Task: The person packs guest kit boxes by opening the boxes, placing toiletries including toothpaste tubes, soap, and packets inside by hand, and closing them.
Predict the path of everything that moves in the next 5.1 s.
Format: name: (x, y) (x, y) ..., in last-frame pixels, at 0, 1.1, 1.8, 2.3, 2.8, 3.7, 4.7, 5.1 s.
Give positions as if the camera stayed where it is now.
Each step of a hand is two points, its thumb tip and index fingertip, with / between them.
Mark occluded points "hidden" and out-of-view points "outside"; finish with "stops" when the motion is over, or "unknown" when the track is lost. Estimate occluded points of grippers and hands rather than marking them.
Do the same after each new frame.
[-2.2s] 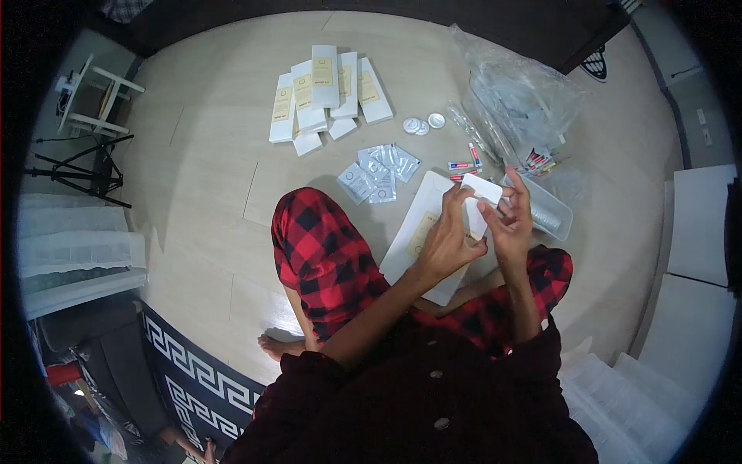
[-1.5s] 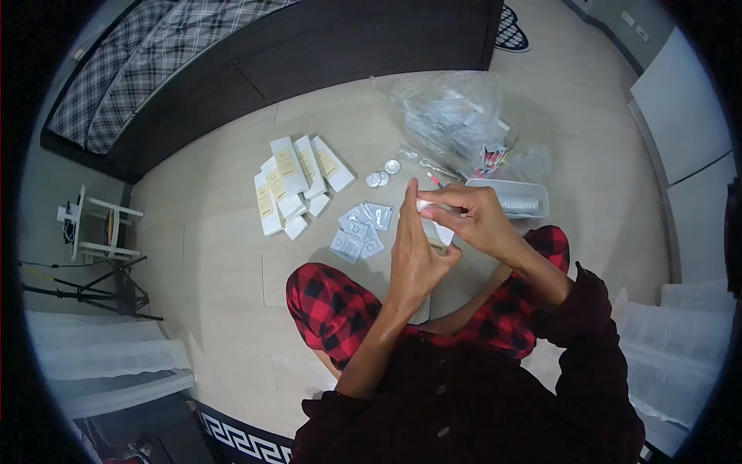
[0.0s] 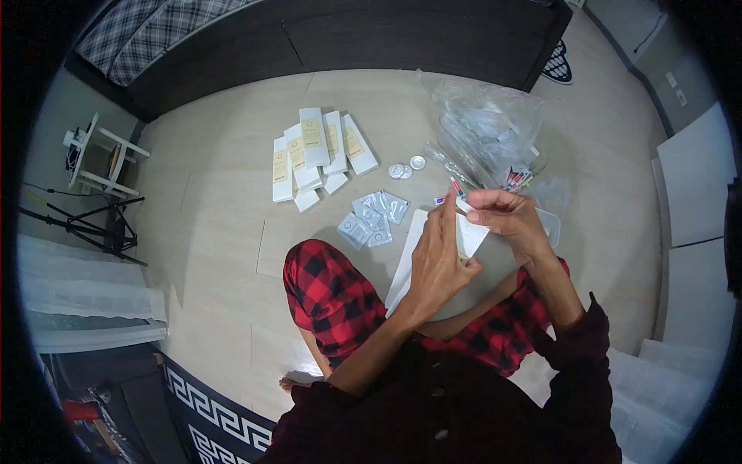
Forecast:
white guest kit box: (470, 230) (457, 225) (465, 245) (457, 242) (451, 242) (449, 257) (406, 268) (416, 231)
left hand: (471, 258)/(443, 188) (474, 247)/(431, 187) (474, 261)/(440, 203) (471, 256)/(432, 200) (465, 255)/(432, 205) (465, 264)/(439, 224) (439, 258)/(402, 231) (424, 250)/(395, 229)
right hand: (472, 215)/(469, 204) (456, 200)/(455, 198) (460, 225)/(459, 223) (460, 238)/(453, 224) (456, 236)/(457, 225) (456, 255)/(455, 242) (426, 221)/(417, 221) (458, 225)/(457, 217)

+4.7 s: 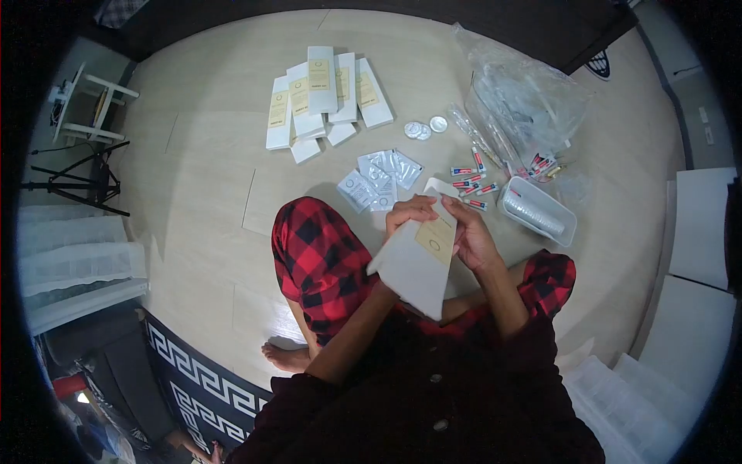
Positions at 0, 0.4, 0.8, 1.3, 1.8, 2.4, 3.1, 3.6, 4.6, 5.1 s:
white guest kit box: (420, 255) (433, 209) (431, 207) (405, 202) (397, 202) (396, 215) (434, 237) (442, 250) (428, 228) (455, 205)
small toothpaste tube: (475, 204) (470, 202) (466, 185) hidden hidden hidden hidden hidden hidden hidden
left hand: (460, 253)/(426, 218) (439, 232)/(409, 202) (437, 232)/(408, 195) (409, 221)/(374, 191) (409, 222)/(369, 193) (404, 234)/(366, 209) (445, 259)/(410, 225) (458, 234)/(421, 213) (440, 225)/(407, 194) (447, 231)/(420, 191)
right hand: (448, 201)/(436, 197) (475, 204)/(475, 195) (470, 193)/(480, 173) (439, 136)/(428, 123) (403, 167)/(403, 153) (407, 142)/(412, 141) (467, 262)/(464, 249) (563, 225)/(567, 204) (507, 121)/(512, 123) (612, 136)/(618, 123)

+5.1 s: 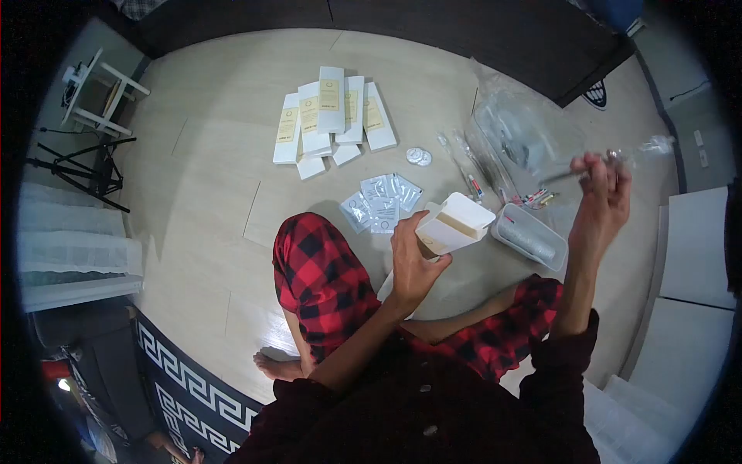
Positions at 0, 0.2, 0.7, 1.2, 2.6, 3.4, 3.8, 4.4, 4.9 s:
white guest kit box: (452, 227) (465, 243) (485, 280) (458, 278) (448, 334) (444, 333) (442, 331) (442, 327) (426, 241)
plastic-wrapped toothbrush: (597, 166) (562, 222) (532, 232) hidden hidden hidden hidden hidden hidden
left hand: (443, 252)/(421, 213) (458, 266)/(434, 222) (474, 305)/(461, 251) (475, 308)/(440, 261) (456, 306)/(461, 292) (454, 299)/(456, 292) (451, 296)/(453, 291) (444, 305)/(452, 289) (413, 271)/(408, 262)
right hand: (598, 164)/(606, 152) (535, 228)/(558, 209) (526, 236)/(566, 173) (487, 257)/(499, 238) (476, 306)/(474, 294) (468, 302)/(466, 293) (467, 299)/(464, 294) (461, 307)/(461, 292) (458, 206)/(458, 193)

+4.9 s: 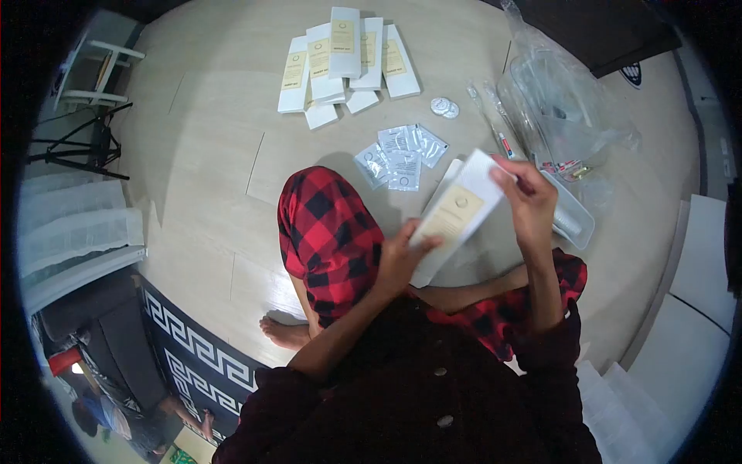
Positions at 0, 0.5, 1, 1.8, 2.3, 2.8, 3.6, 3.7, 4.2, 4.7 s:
white guest kit box: (457, 211) (303, 51) (298, 55) stops
white guest kit box: (445, 186) (445, 186) (444, 229) (527, 319) (524, 361) (488, 366) (499, 335) (498, 332) (500, 309) (500, 312)
left hand: (436, 240)/(430, 228) (306, 55)/(285, 63) (442, 258)/(429, 218) (487, 268)/(459, 209) (484, 251)/(471, 240) (432, 179)/(443, 184) (470, 245)/(470, 242) (473, 249)/(474, 226) (494, 275)/(489, 242) (500, 291)/(485, 245)
right hand: (495, 173)/(496, 157) (461, 199)/(477, 177) (449, 216)/(466, 188) (555, 221)/(563, 197) (514, 247)/(507, 235) (470, 267)/(470, 247) (509, 259)/(524, 230) (495, 256)/(516, 228) (505, 256)/(505, 248) (505, 270)/(505, 263)

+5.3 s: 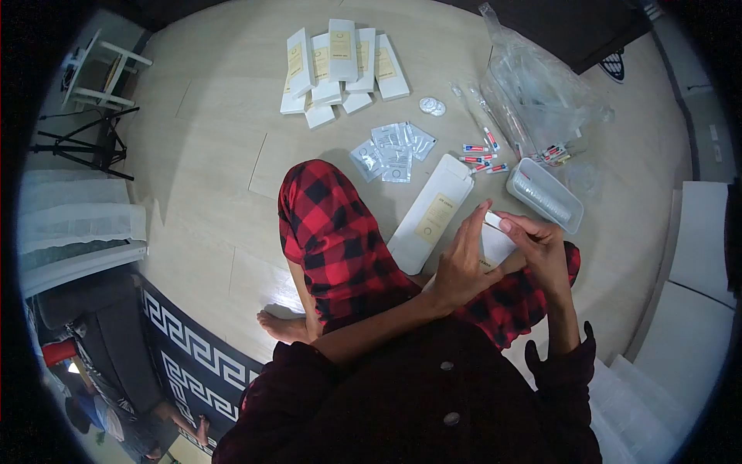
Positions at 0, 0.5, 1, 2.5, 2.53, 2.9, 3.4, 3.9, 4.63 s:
white guest kit box: (494, 245) (489, 251) (488, 243) (396, 185) (396, 186) (395, 174) (409, 168) (399, 187) (417, 184)
silver sachet packet: (369, 160) (369, 160) (369, 160) (369, 160) (369, 160) (426, 102) (402, 150) hidden hidden
left hand: (501, 266)/(482, 204) (496, 270)/(484, 209) (497, 259)/(473, 201) (414, 193)/(374, 165) (413, 193)/(372, 164) (407, 193)/(371, 162) (417, 193)/(386, 154) (413, 178)/(373, 157) (431, 193)/(394, 162)
right hand: (505, 226)/(498, 217) (500, 238)/(496, 225) (493, 236)/(494, 215) (398, 137)/(403, 125) (398, 144)/(402, 132) (438, 105)/(453, 92) (423, 147)/(421, 131) (427, 100)/(428, 87) (477, 107)/(478, 100)

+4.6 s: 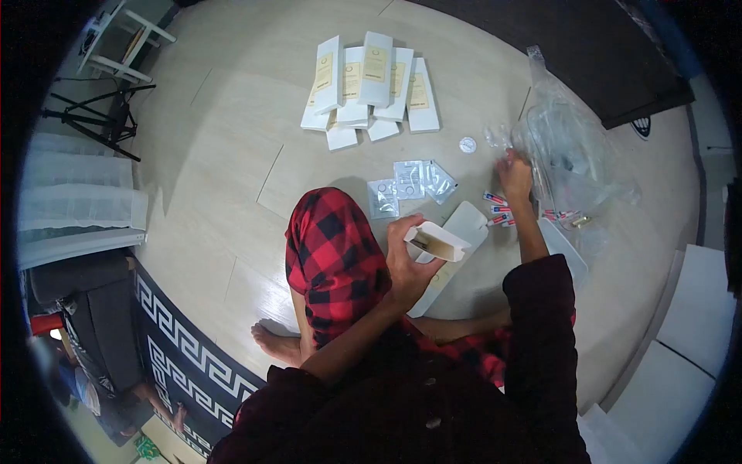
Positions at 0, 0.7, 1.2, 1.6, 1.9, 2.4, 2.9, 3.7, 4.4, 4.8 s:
white guest kit box: (436, 244) (485, 258) (504, 300) (473, 319) (474, 324) (464, 326) (468, 329) (468, 336) (491, 307) (478, 313)
plastic-wrapped toothbrush: (499, 151) (546, 243) (535, 279) hidden hidden hidden hidden hidden hidden hidden
left hand: (447, 252)/(417, 219) (485, 288)/(469, 238) (506, 327)/(489, 271) (493, 324)/(466, 284) (479, 313)/(469, 274) (473, 281)/(472, 275) (477, 300)/(476, 283) (482, 342)/(489, 327) (503, 331)/(511, 298) (485, 282)/(507, 292)
right hand: (505, 156)/(508, 149) (502, 263)/(619, 247) (546, 274)/(560, 260) (474, 307)/(477, 289) (478, 308)/(489, 284) (492, 299)/(500, 286) (509, 304)/(504, 294) (497, 314)/(495, 301) (520, 280)/(513, 268) (513, 272)/(508, 260)

